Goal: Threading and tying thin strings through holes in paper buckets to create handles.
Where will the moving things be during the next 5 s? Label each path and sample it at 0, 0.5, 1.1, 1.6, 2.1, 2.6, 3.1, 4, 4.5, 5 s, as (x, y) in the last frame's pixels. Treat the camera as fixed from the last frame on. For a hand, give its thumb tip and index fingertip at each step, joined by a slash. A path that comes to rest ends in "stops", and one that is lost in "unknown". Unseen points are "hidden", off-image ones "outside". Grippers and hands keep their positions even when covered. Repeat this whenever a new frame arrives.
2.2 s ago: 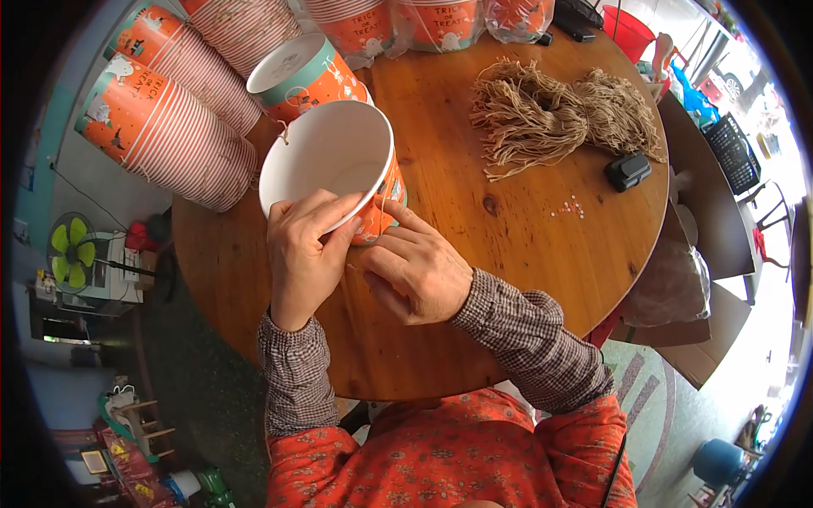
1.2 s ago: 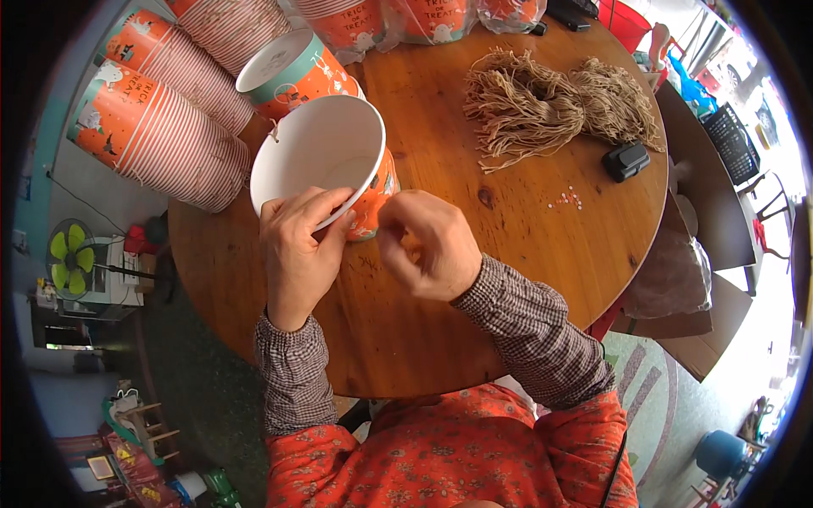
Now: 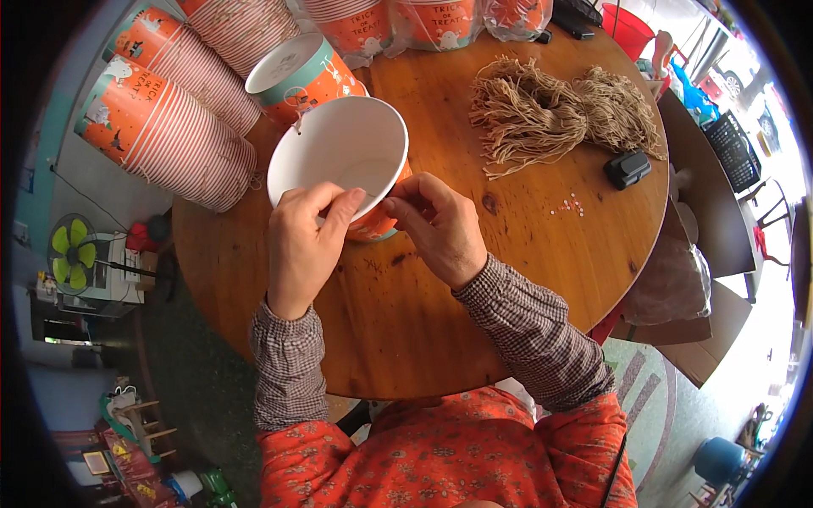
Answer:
orange paper bucket: (343, 165) (337, 173) (364, 205) (370, 184) (386, 163) (369, 169) (377, 167) stops
thin tan string: (385, 201) (399, 174) (430, 188) (382, 200) (399, 150) (405, 167) (396, 161) (389, 167) (379, 158) (385, 160)
left hand: (353, 194)/(345, 197) (359, 191)/(363, 188) (384, 249)/(390, 247) (358, 184)/(373, 187) (423, 208)/(429, 207) (402, 188)/(423, 178) (407, 179)/(435, 164) (399, 182)/(398, 181) (410, 198)/(423, 191) (406, 192)/(416, 193)
right hand: (392, 206)/(395, 199) (416, 181)/(419, 177) (446, 202)/(434, 184) (422, 212)/(406, 193) (445, 210)/(409, 201) (441, 184)/(444, 162) (435, 182)/(428, 165) (458, 174)/(459, 168) (423, 206)/(420, 197) (426, 188)/(416, 172)

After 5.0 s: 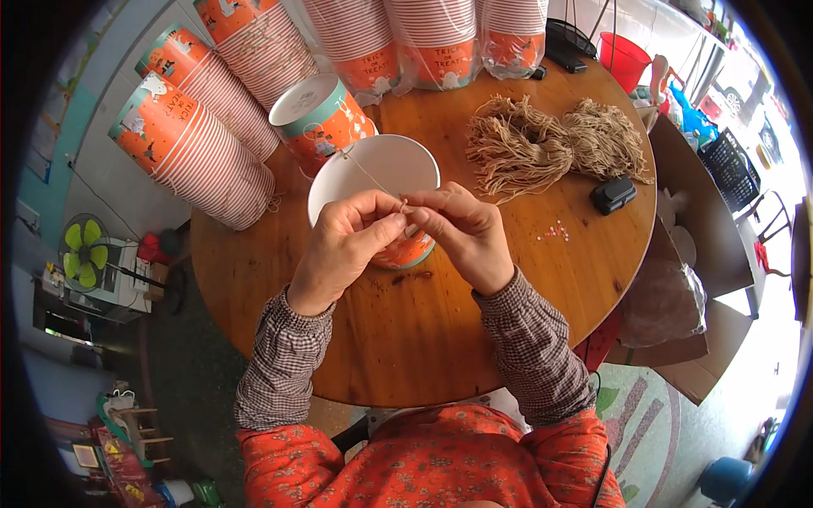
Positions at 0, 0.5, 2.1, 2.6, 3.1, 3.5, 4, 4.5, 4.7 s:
orange paper bucket: (376, 194) (371, 196) (364, 201) (362, 199) (370, 197) (381, 204) (397, 232) (414, 235) (408, 235)
thin tan string: (385, 190) (383, 192) (368, 194) (369, 191) (387, 189) (398, 195) (390, 250) (448, 223) (454, 218)
left hand: (401, 217)/(410, 218) (393, 212)/(395, 216) (393, 218)/(400, 216) (398, 217)/(399, 216) (405, 223)/(411, 219) (410, 243)/(412, 231) (363, 264)/(357, 258) (377, 304)/(372, 305) (387, 308)/(381, 307)
right hand: (418, 214)/(410, 200) (413, 227)/(418, 216) (423, 210)/(424, 206) (431, 202)/(432, 201) (447, 193)/(446, 193) (423, 224)/(426, 211) (404, 254)/(403, 246) (485, 176)/(480, 180) (494, 168)/(490, 172)

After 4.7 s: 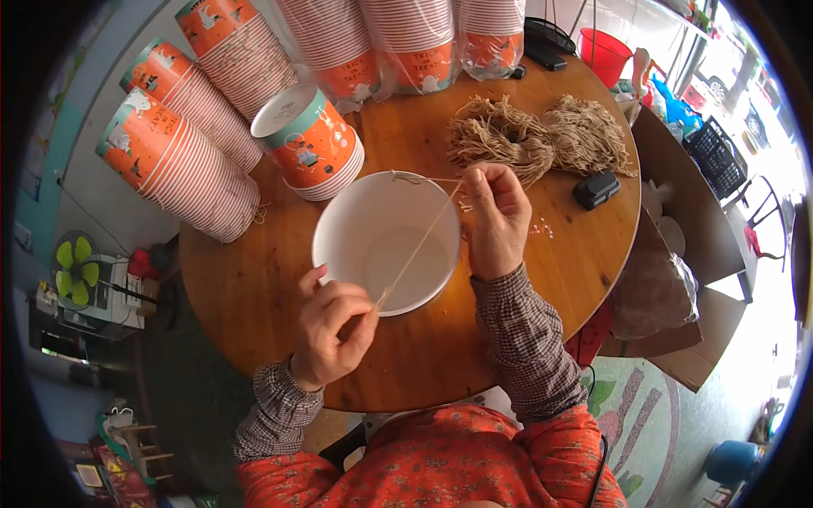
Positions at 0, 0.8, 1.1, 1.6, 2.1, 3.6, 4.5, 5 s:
orange paper bucket: (386, 243) (231, 179) (127, 95) (137, 133) (135, 138) stops
orange paper bucket: (302, 136) (302, 136) (302, 136) (302, 136) (302, 136) (309, 141) (288, 130) (402, 234)
left hand: (373, 314)/(367, 314) (176, 229)/(173, 225) (95, 164)/(98, 159) (135, 180)/(138, 187) (162, 185)/(152, 172) (339, 220)/(336, 208) (336, 213)/(327, 196) (312, 211)/(301, 191)
right hand: (472, 171)/(468, 175) (435, 221)/(407, 198) (410, 231)/(392, 218) (403, 238)/(388, 226) (385, 246)/(384, 239) (326, 160)/(317, 126) (297, 88)/(307, 77) (433, 181)/(426, 194)

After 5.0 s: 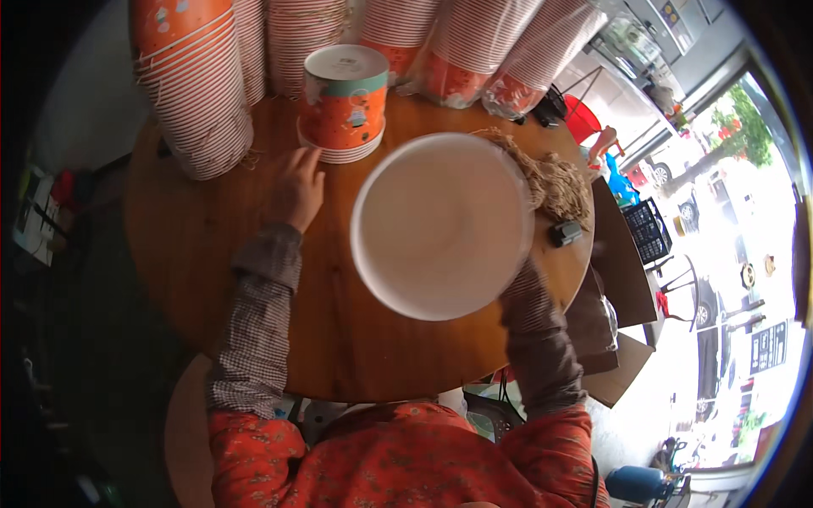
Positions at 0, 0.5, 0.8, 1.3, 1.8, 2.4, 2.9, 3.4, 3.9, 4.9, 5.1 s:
orange paper bucket: (442, 226) (374, 223) (374, 223) (371, 225) (382, 221) (382, 221) (382, 221) (393, 245) (379, 241) (353, 240) (354, 241)
thin tan string: hidden hidden hidden (470, 193) (439, 249) (454, 291) (445, 292) (451, 304) (461, 274) (439, 284) (444, 284)
left hand: (322, 174)/(319, 150) (293, 164)/(305, 154) (302, 165)/(313, 161) (309, 168)/(321, 169) (329, 227)/(340, 210) (438, 279)/(433, 295) (438, 309)/(438, 299) (375, 266)/(367, 250) (381, 285)/(384, 268) (375, 292)/(388, 269) (374, 293)/(388, 268)
right hand: (470, 189)/(456, 197) (487, 216)/(489, 214) (492, 212)/(495, 210) (476, 201)/(476, 198) (466, 234)/(458, 227) (473, 279)/(471, 264) (453, 303)/(453, 301) (464, 282)/(459, 283) (406, 349)/(412, 345) (385, 355)/(382, 349) (388, 354)/(387, 347)

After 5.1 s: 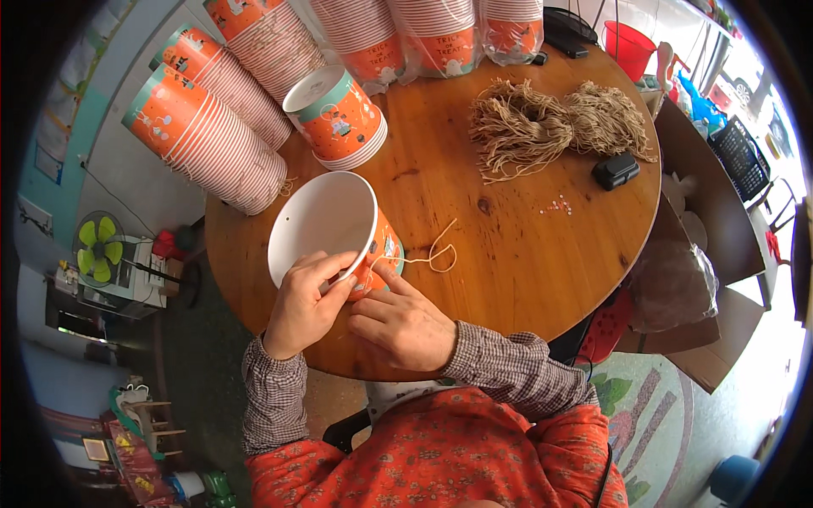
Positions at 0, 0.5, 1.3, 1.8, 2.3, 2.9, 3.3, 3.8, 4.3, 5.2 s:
orange paper bucket: (335, 236) (334, 235) (333, 232) (336, 232) (339, 230) (344, 226) (355, 225) (365, 225) (369, 222) (377, 221)
thin tan string: (426, 259) (432, 257) (443, 239) (444, 242) (382, 246) (390, 227) (423, 253) (452, 237) (457, 231) (438, 255)
left hand: (347, 278)/(355, 254) (354, 277)/(358, 249) (357, 270)/(353, 263) (360, 260)/(361, 242) (350, 231)/(355, 232) (381, 239)/(387, 226) (387, 221)/(394, 227) (415, 224)/(426, 232) (427, 218)/(436, 223) (419, 221)/(431, 228)
right hand: (372, 334)/(362, 326) (383, 318)/(378, 307) (393, 260)/(395, 260) (383, 255)/(391, 252) (392, 245)/(393, 242) (384, 238)/(387, 231) (430, 241)/(425, 222) (463, 203)/(458, 200) (474, 220)/(475, 209) (435, 225)/(435, 211)

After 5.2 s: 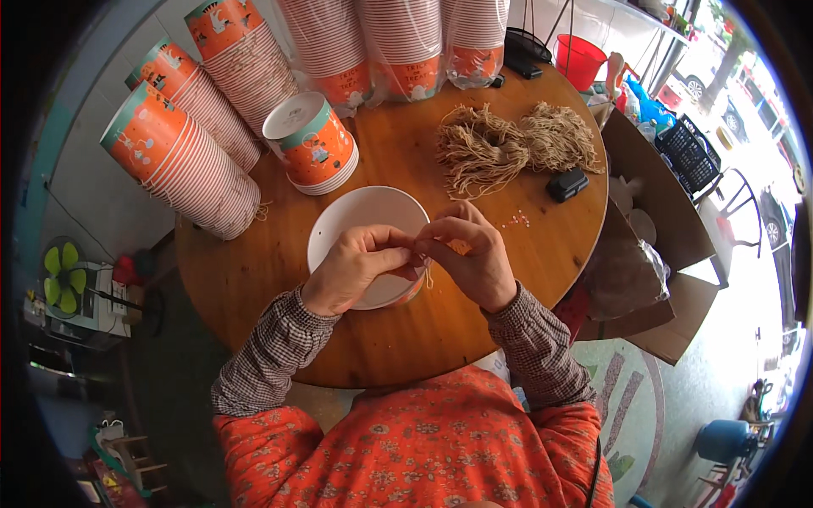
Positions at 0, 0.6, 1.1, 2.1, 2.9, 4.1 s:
thin tan string: (428, 273) (426, 262) (424, 254) (430, 260) (435, 258) (439, 258)
left hand: (411, 246)/(420, 250) (410, 245)/(415, 245) (413, 251)/(412, 241) (406, 240)/(419, 247) (416, 250)/(421, 248) (426, 259)/(427, 249)
right hand: (424, 248)/(423, 237) (425, 253)/(427, 245) (430, 259)/(435, 252) (436, 252)/(440, 236) (444, 239)/(445, 237) (445, 250)/(443, 253)

